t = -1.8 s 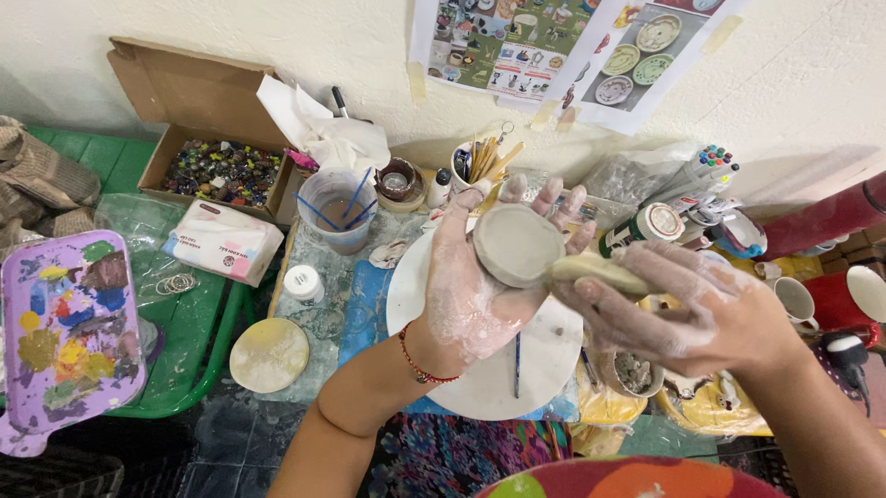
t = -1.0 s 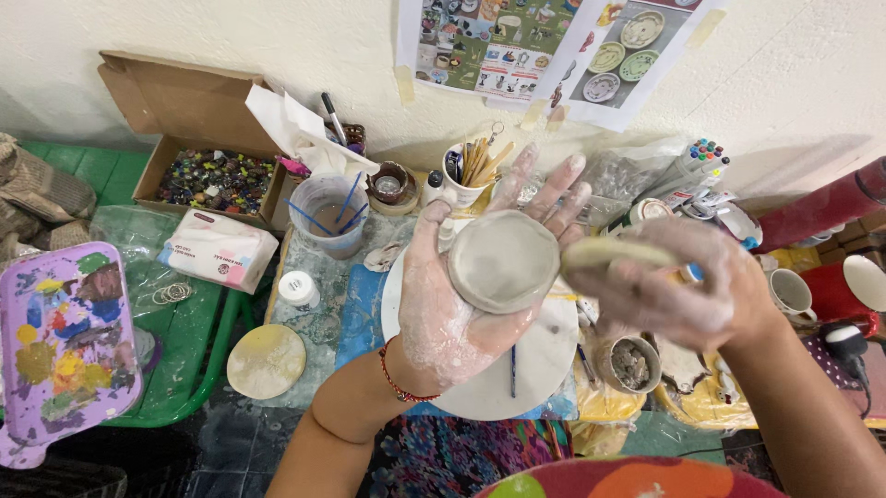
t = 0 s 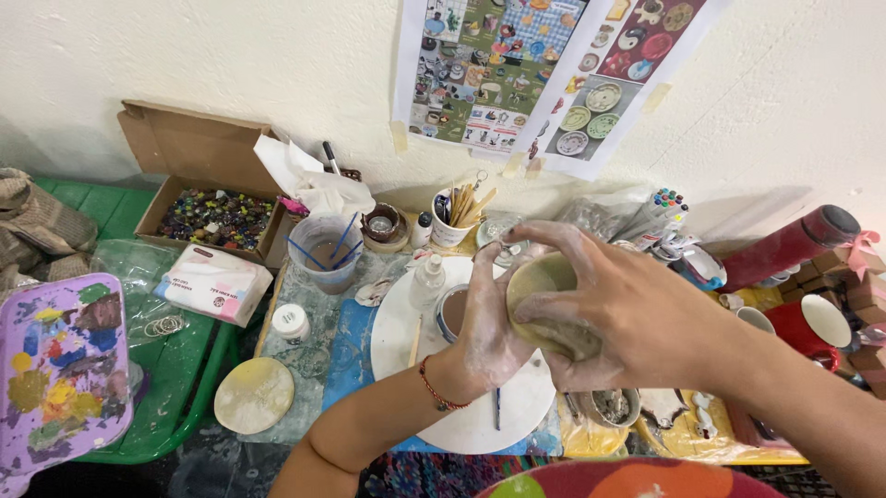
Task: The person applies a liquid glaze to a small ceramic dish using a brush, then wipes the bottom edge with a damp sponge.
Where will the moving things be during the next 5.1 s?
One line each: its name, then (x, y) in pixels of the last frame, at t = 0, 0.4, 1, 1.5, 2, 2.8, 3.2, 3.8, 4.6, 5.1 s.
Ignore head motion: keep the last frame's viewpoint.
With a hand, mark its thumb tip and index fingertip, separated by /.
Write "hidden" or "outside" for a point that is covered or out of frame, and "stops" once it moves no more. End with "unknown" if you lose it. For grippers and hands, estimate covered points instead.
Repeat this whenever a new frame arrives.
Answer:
small round grey clay dish: (523, 301) (528, 317) (537, 308) (528, 313) (545, 308) (556, 327) (549, 314) (544, 304) (520, 274) (514, 272)
round yellow clay-stained sponge: (551, 300) (547, 278) (564, 246) (541, 260) (592, 230) (587, 257) (598, 259) (632, 258) (590, 378) (502, 383)
left hand: (491, 242)/(563, 247) (494, 256)/(552, 252) (488, 240)/(569, 245) (483, 239)/(564, 235) (493, 234)/(582, 249) (500, 233)/(605, 264) (483, 239)/(574, 255) (484, 221)/(580, 224) (473, 223)/(520, 191) (453, 220)/(514, 180)
right hand: (559, 374)/(525, 325) (542, 338)/(521, 288) (552, 287)/(539, 248) (532, 314)/(516, 268) (565, 276)/(571, 240) (592, 302)/(561, 277) (581, 312)/(561, 269) (638, 308)/(602, 265) (625, 386)/(570, 316) (529, 375)/(489, 343)

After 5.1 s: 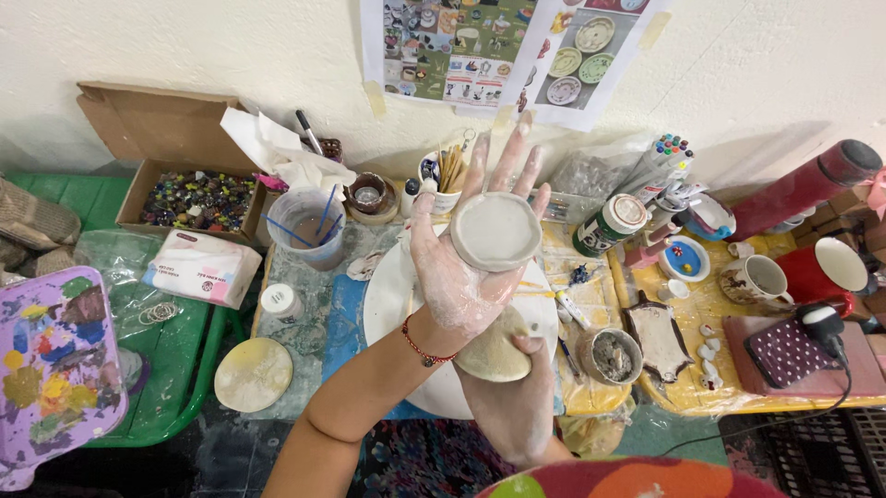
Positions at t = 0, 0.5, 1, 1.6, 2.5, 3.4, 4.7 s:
small round grey clay dish: (496, 231) (521, 247) (502, 234) (472, 218) (491, 236) (491, 241) (490, 265)
round yellow clay-stained sponge: (494, 347) (526, 325) (577, 280) (475, 348) (565, 326) (556, 320) (573, 379)
left hand: (424, 179)/(490, 129) (462, 189)/(533, 143) (437, 186)/(503, 134) (386, 180)/(451, 116) (393, 196)/(472, 137) (411, 185)/(477, 136) (447, 184)/(499, 137)
right hand: (521, 338)/(480, 307) (547, 293)/(514, 270) (609, 276)/(569, 228) (504, 322)/(468, 304) (566, 319)/(556, 255) (573, 306)/(537, 255) (620, 321)/(522, 293)

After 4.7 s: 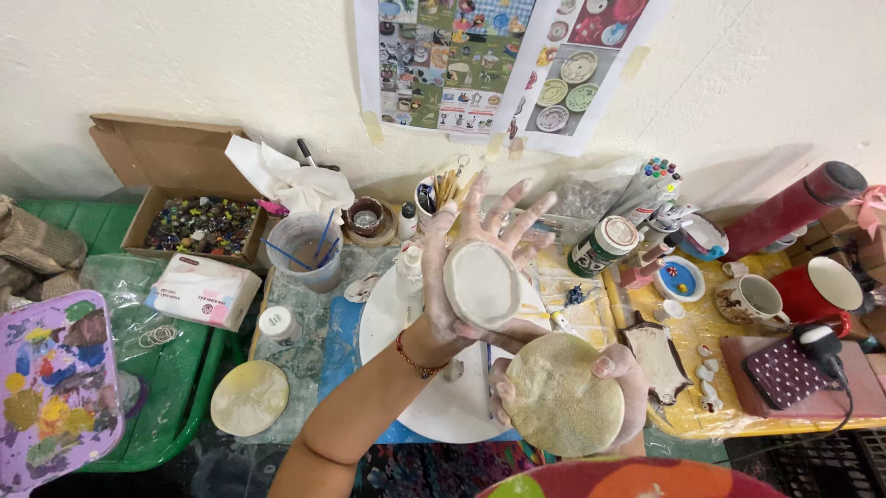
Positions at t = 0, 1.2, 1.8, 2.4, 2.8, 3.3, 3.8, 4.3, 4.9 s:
small round grey clay dish: (482, 284) (505, 254) (515, 248) (536, 253) (506, 241) (506, 247) (512, 255) (516, 262) (517, 269)
round yellow clay-stained sponge: (563, 394) (584, 363) (581, 347) (607, 353) (602, 360) (596, 361) (611, 323) (593, 328) (582, 304)
left hand: (437, 207)/(488, 161) (480, 199)/(544, 179) (470, 197)/(531, 190) (476, 201)/(561, 215) (440, 201)/(512, 180) (434, 209)/(503, 187) (430, 208)/(525, 190) (439, 213)/(528, 200) (434, 212)/(531, 208)
right hand: (607, 336)/(514, 310) (637, 327)/(535, 285) (632, 315)/(542, 269) (660, 328)/(563, 259) (652, 338)/(617, 293) (564, 390)/(613, 312) (552, 347)/(606, 265) (544, 350)/(598, 318) (554, 333)/(578, 296)

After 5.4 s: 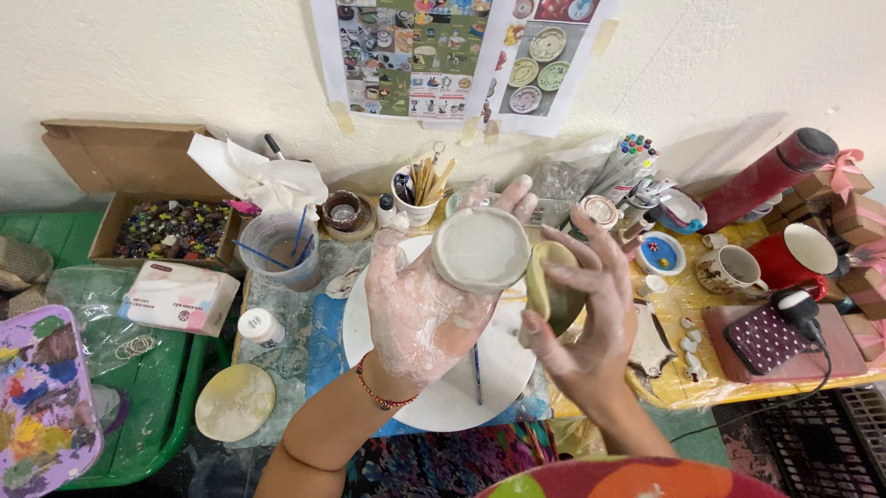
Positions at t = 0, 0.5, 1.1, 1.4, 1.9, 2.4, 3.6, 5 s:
round yellow clay-stained sponge: (555, 286) (563, 272) (556, 276) (552, 283) (566, 264) (557, 278) (522, 306) (566, 282)
left hand: (388, 209)/(489, 179) (400, 207)/(492, 177) (401, 205)/(494, 181) (403, 205)/(501, 183) (399, 208)/(498, 189) (392, 206)/(494, 188) (397, 208)/(492, 184) (406, 205)/(510, 184)
right hand: (523, 307)/(554, 266) (532, 285)/(567, 255) (516, 293)/(546, 269) (508, 308)/(542, 266) (522, 285)/(553, 258) (509, 287)/(539, 265) (484, 329)/(502, 300) (537, 304)/(554, 275)

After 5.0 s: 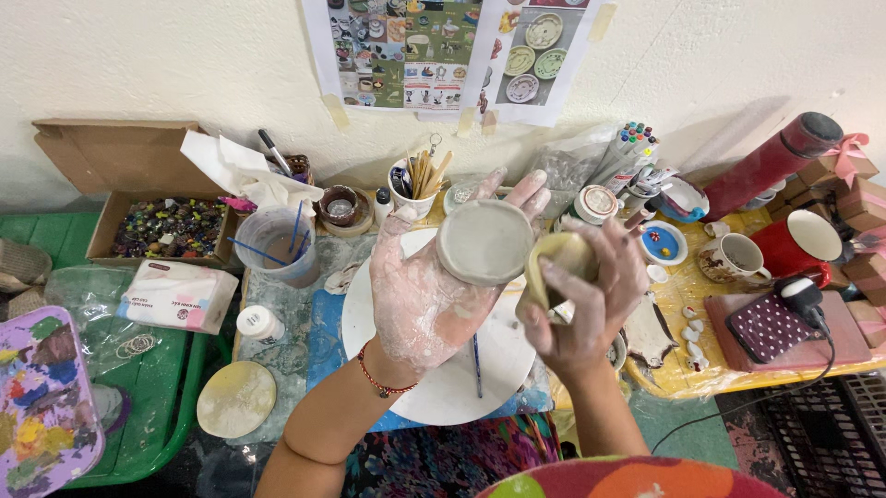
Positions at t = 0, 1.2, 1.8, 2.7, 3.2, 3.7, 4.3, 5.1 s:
small round grey clay dish: (486, 242) (513, 266) (503, 277) (503, 319) (507, 311) (507, 266) (462, 255) (464, 252)
round yellow clay-stained sponge: (561, 270) (512, 352) (512, 352) (512, 352) (512, 352) (512, 352) (519, 339) (539, 316)
left hand: (399, 196)/(505, 172) (457, 209)/(538, 199) (457, 204)/(531, 194) (482, 218)/(549, 193) (463, 205)/(536, 193) (436, 210)/(527, 179) (401, 201)/(475, 170) (401, 205)/(474, 175)
right hand: (534, 293)/(551, 264) (577, 270)/(541, 259) (546, 276)/(519, 286) (524, 309)/(516, 323) (530, 303)/(502, 310) (589, 248)/(530, 264) (495, 352)/(513, 314) (533, 348)/(539, 288)

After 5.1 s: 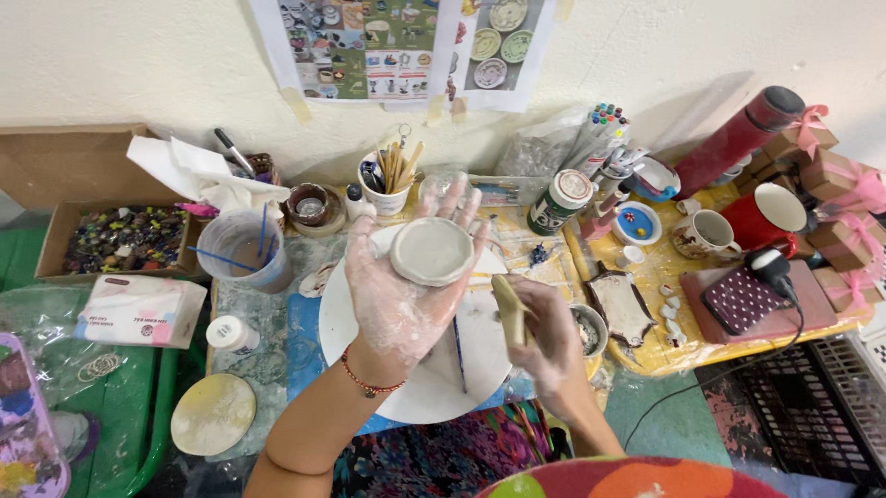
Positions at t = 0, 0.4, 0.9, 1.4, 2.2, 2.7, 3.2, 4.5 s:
round yellow clay-stained sponge: (509, 313) (512, 326) (478, 321) (503, 290) (476, 333) (505, 296) (492, 296) (507, 298)
left hand: (363, 207)/(438, 172) (374, 213)/(442, 182) (402, 221)/(459, 188) (373, 222)/(434, 161) (370, 216)/(430, 166) (360, 212)/(429, 177) (368, 212)/(436, 180) (359, 206)/(451, 175)
right hand: (508, 343)/(512, 281) (523, 380)/(519, 308) (469, 361)/(465, 310) (551, 300)/(501, 252) (464, 385)/(469, 307) (503, 337)/(490, 286) (504, 329)/(473, 292) (515, 292)/(474, 329)

